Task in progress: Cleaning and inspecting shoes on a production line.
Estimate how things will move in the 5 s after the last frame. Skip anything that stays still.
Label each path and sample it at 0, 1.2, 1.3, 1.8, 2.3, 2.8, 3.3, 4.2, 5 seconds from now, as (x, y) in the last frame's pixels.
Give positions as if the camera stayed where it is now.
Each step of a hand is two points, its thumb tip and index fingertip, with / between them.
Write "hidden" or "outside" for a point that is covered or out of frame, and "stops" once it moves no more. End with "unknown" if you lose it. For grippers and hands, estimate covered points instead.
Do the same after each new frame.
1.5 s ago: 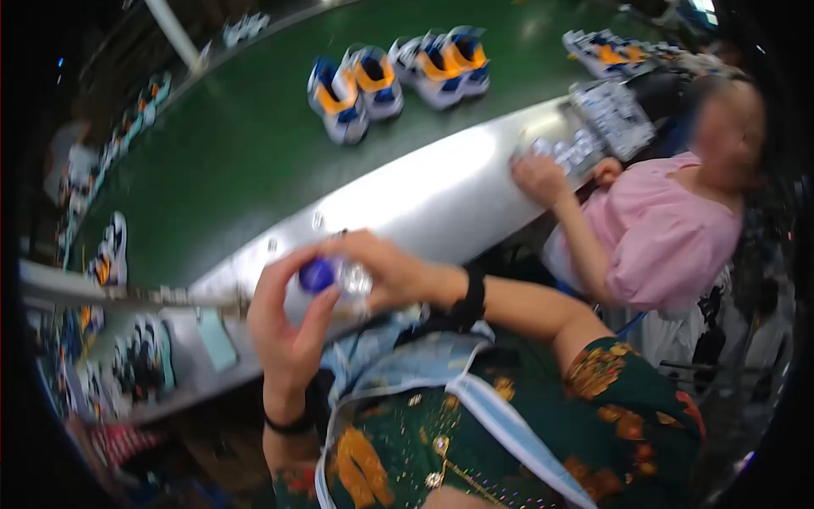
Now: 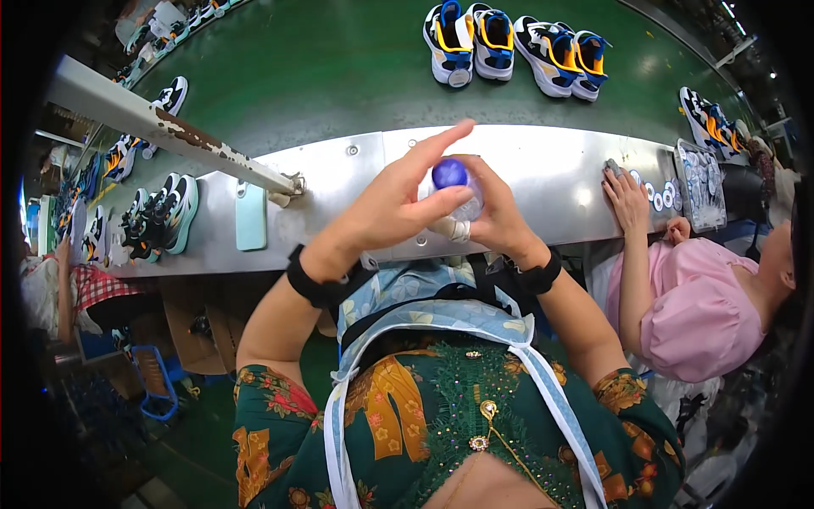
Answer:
clear water bottle with purple cap: (450, 191) (475, 200) (444, 207) (182, 226) (249, 252) (345, 313) (175, 238) (184, 202) (184, 202)
black and white strap sneaker, left foot: (448, 45) (448, 45) (448, 45) (448, 45) (448, 45) (448, 45) (448, 45) (385, 186) (373, 187)
black and white strap sneaker, right foot: (491, 42) (491, 42) (491, 42) (491, 42) (491, 42) (491, 42) (491, 42) (491, 42) (426, 215)
left hand: (465, 209)/(485, 153) (486, 262)/(464, 164) (466, 246)/(438, 175) (195, 217)/(171, 221) (278, 290)/(261, 237) (358, 344)/(377, 279) (198, 224)/(166, 230) (374, 226)/(354, 189) (448, 243)/(458, 251)
right hand: (434, 232)/(443, 166) (457, 230)/(474, 165) (445, 240)/(448, 167) (485, 89)/(472, 61) (312, 219)/(273, 174) (322, 364)/(295, 349) (394, 88)/(385, 62) (460, 287)/(427, 257) (438, 136)/(422, 115)

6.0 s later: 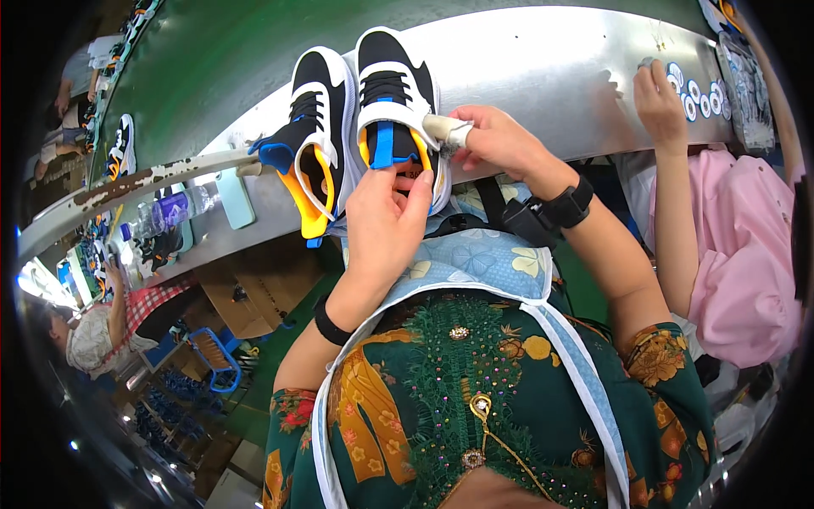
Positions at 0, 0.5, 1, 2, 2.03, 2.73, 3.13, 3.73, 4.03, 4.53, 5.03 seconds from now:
black and white strap sneaker, right foot: (397, 121) (402, 114) (410, 113) (400, 117) (399, 118) (397, 114) (396, 114) (397, 122) (415, 114) (522, 72) (522, 72)
left hand: (425, 181)/(417, 171) (421, 170)/(410, 180) (413, 158)/(406, 158) (401, 158)/(404, 168) (399, 158)/(404, 167) (394, 165)/(393, 159) (387, 156)/(394, 162) (418, 188)/(421, 186) (292, 201)/(264, 179) (302, 166)/(281, 137) (334, 178)/(336, 149)
right hand: (443, 128)/(437, 135) (430, 141)/(421, 141) (458, 98)/(446, 101) (440, 145)/(433, 146) (441, 141)/(433, 141) (433, 77)/(418, 89) (440, 142)/(433, 160) (465, 140)/(465, 103) (461, 142)/(431, 79) (357, 175)/(314, 129) (363, 120)/(351, 116)

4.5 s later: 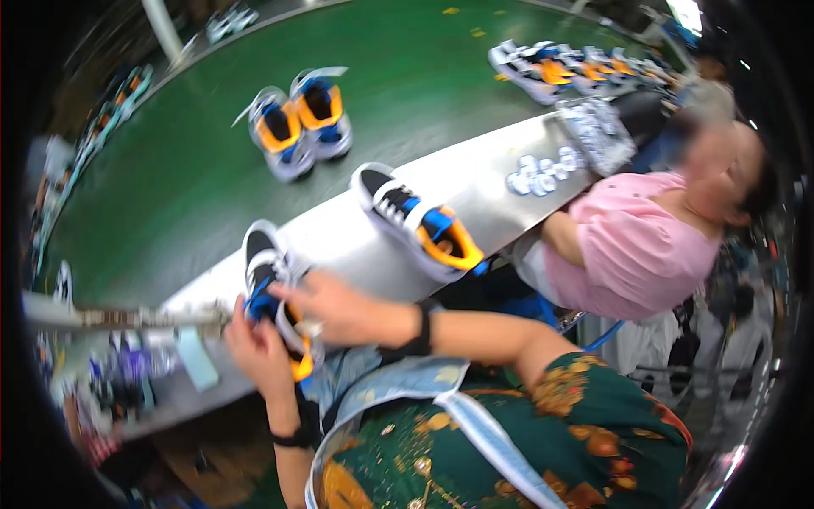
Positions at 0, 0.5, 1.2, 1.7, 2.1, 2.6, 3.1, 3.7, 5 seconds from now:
black and white strap sneaker, left foot: (276, 293) (279, 301) (292, 316) (282, 301) (284, 323) (258, 325) (266, 323) (283, 329) (286, 297)
black and white strap sneaker, right foot: (417, 223) (417, 223) (417, 223) (417, 223) (417, 223) (417, 223) (417, 223) (417, 223) (349, 280)
left hand: (261, 324)/(242, 299) (290, 332)/(288, 307) (278, 348)/(270, 321) (262, 354)/(261, 333) (281, 336)/(288, 338) (266, 322)/(275, 326) (266, 325)/(272, 326) (248, 336)/(252, 328) (334, 322)/(316, 334)
right hand: (311, 325)/(274, 289) (304, 282)/(293, 280) (351, 341)/(317, 300) (319, 298)/(273, 280) (332, 347)/(287, 323) (281, 334)/(270, 321) (266, 306)/(259, 293) (317, 258)/(294, 229) (386, 292)/(374, 281)

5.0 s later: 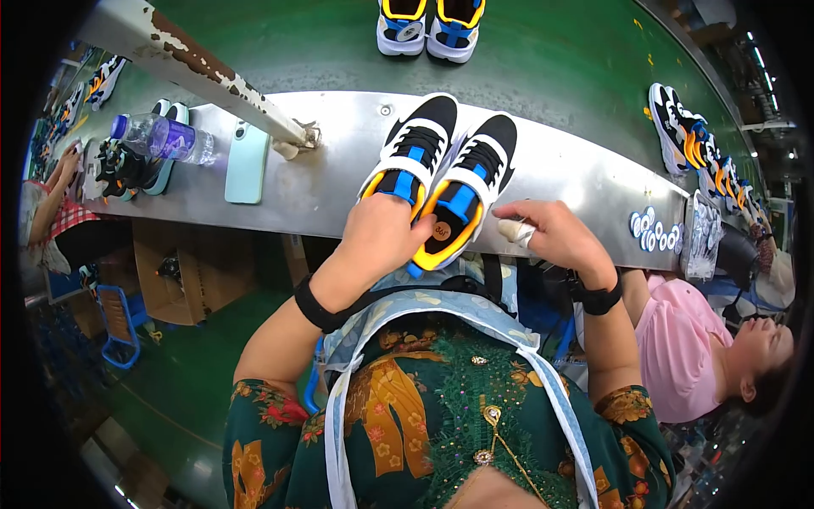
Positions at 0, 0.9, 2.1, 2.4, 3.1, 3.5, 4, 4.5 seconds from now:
black and white strap sneaker, left foot: (407, 165) (355, 152) outside stops
black and white strap sneaker, right foot: (467, 191) (406, 192) outside stops
black and white strap sneaker, right foot: (455, 28) (455, 28) (455, 28) (459, 166) (455, 169) (442, 162) (443, 164) (485, 163)
left hand: (436, 222)/(405, 219) (369, 227)/(356, 214) (475, 189)/(495, 169) (483, 164)/(499, 150) (480, 230)/(468, 213) (479, 205)/(460, 210) (467, 201)/(457, 206) (414, 175)/(418, 151)
right hand: (507, 230)/(499, 212) (416, 30)/(398, 13) (533, 218)/(531, 208) (515, 127)/(509, 101) (530, 173)/(512, 194) (519, 192)/(509, 194) (478, 212)/(468, 215) (493, 219)/(525, 165)

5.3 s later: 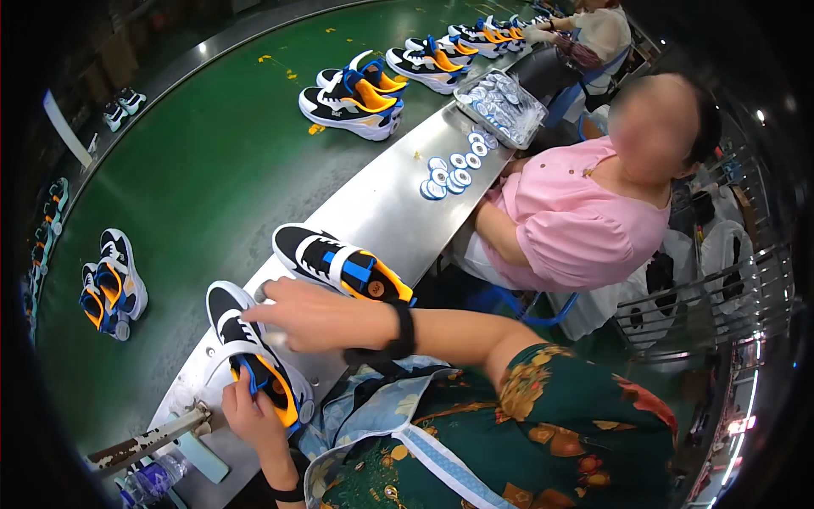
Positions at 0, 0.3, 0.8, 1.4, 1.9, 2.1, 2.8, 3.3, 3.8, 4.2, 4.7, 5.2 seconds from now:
black and white strap sneaker, left foot: (257, 356) (254, 382) (248, 379) (255, 400) (261, 400) (257, 398) (229, 360) (203, 324) (125, 266) (123, 312) stops
black and white strap sneaker, right foot: (341, 265) (341, 265) (341, 265) (341, 265) (341, 265) (341, 265) (336, 270) (251, 311) (151, 243) (144, 284) stops
black and white strap sneaker, left foot: (348, 111) (348, 111) (348, 111) (348, 111) (348, 111) (348, 111) (348, 111) (348, 111) (309, 139) (249, 309) (223, 400) (242, 391)
black and white strap sneaker, right foot: (362, 84) (362, 84) (362, 84) (362, 84) (362, 84) (362, 84) (362, 84) (362, 84) (331, 104) (288, 266) (324, 258) (324, 258)
left hand: (252, 398)/(242, 373) (259, 405)/(250, 388) (229, 414)/(210, 397) (247, 393)/(253, 390) (248, 398)/(255, 393) (250, 395)/(252, 394) (207, 401)/(207, 381) (215, 352)/(203, 315) (141, 271)/(124, 264) (263, 346)/(256, 328) (250, 371)/(224, 357) (276, 408)/(284, 388)
right hand: (284, 337)/(256, 316) (193, 325)/(186, 301) (278, 348)/(243, 302) (288, 406)/(258, 377) (249, 382)/(245, 372) (247, 381)/(236, 369) (377, 293)/(355, 258) (322, 295)/(314, 285) (366, 150)/(348, 144) (326, 336)/(291, 341) (275, 322)/(253, 303) (228, 320)/(228, 310)

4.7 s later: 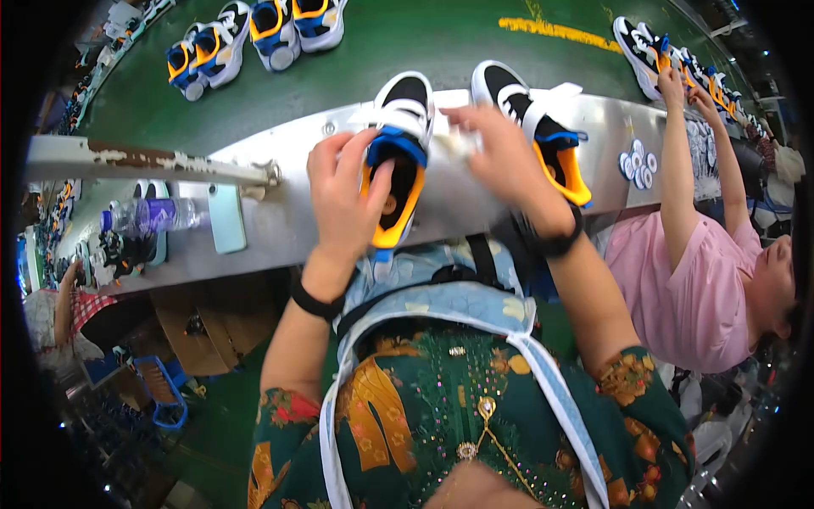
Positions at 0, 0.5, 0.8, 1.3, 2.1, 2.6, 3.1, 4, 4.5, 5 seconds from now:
black and white strap sneaker, left foot: (398, 155) (393, 189) (390, 195) (395, 195) (392, 208) (375, 219) (382, 183) (363, 197) stops
left hand: (381, 165)/(372, 131) (373, 218)/(401, 206) (370, 242)/(383, 240) (401, 236)/(409, 218) (359, 240)/(364, 224) (326, 266)/(333, 253) (343, 189)/(353, 182) (351, 207)/(355, 204) (350, 205)/(353, 205) (349, 199)/(334, 194)
right hand: (449, 143)/(442, 110) (381, 110)/(385, 104) (378, 116)/(383, 110) (382, 118)/(380, 108) (408, 130)/(406, 115) (432, 218)/(394, 161) (398, 204)/(376, 158) (347, 173)/(333, 159) (340, 171)/(323, 156) (377, 187)/(373, 151)

